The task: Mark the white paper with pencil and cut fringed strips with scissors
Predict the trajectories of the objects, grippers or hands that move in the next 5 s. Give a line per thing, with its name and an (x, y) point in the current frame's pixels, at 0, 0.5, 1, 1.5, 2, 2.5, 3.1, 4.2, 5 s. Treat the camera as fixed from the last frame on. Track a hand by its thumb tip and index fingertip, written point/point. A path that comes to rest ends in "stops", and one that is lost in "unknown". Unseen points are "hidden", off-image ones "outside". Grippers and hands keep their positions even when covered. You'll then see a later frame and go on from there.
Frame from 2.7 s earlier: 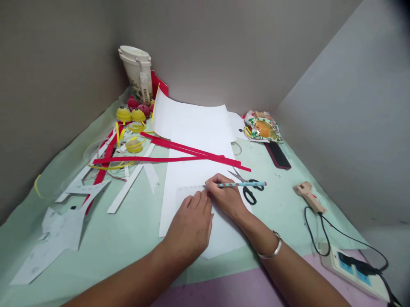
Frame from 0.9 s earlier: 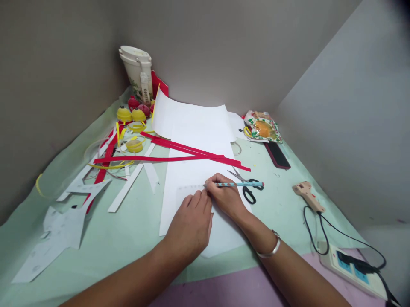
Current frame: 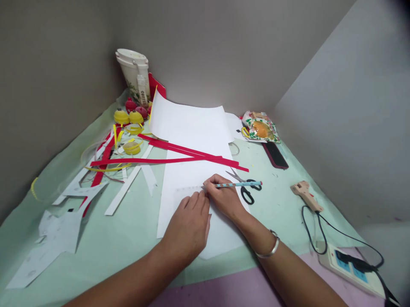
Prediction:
left hand: (208, 214)/(209, 197) (208, 214)/(208, 197) (209, 213)/(208, 196) (204, 216)/(205, 201) (201, 222)/(207, 199) stops
right hand: (209, 184)/(207, 190) (208, 184)/(206, 190) (212, 176)/(211, 185) (213, 176)/(210, 184) (209, 179)/(208, 190) (210, 182)/(210, 188) (210, 186)/(207, 188) (206, 186)/(204, 191) (206, 187)/(203, 192)

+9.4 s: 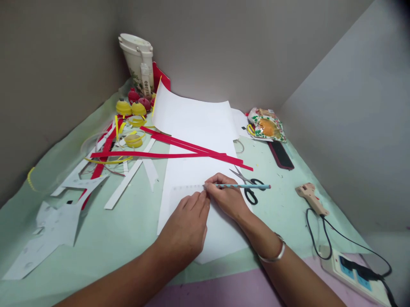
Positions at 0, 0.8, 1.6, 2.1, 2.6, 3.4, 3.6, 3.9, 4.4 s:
right hand: (209, 186)/(207, 188) (210, 186)/(207, 188) (211, 185)/(208, 187) (211, 185)/(208, 187) (210, 186)/(208, 188) (216, 182)/(215, 186) (213, 184)/(211, 188) stops

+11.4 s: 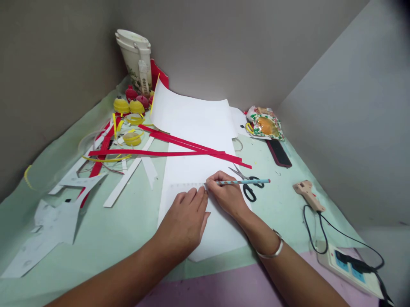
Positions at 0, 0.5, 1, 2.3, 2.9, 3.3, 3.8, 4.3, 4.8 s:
light blue pencil: (238, 182) (245, 182) (249, 185) (234, 183) (247, 187) (232, 192) (209, 148) (203, 150) (203, 150)
small white paper sheet with notched corner: (203, 220) (204, 220) (201, 219) (201, 222) (200, 220) (200, 217) (203, 223) (199, 222) (193, 226)
left hand: (207, 211)/(208, 193) (207, 210)/(208, 193) (202, 210)/(204, 195) (208, 214)/(207, 195) (209, 214)/(210, 198) (167, 179)/(171, 170) (181, 198)/(174, 190) (186, 184)/(177, 178) (186, 182)/(179, 177)
right hand: (212, 182)/(210, 187) (215, 177)/(215, 182) (217, 173)/(217, 174) (209, 182)/(207, 186) (218, 172)/(215, 177) (223, 172)/(221, 161) (215, 148)/(215, 145) (224, 178)/(218, 175) (221, 193)/(213, 193)

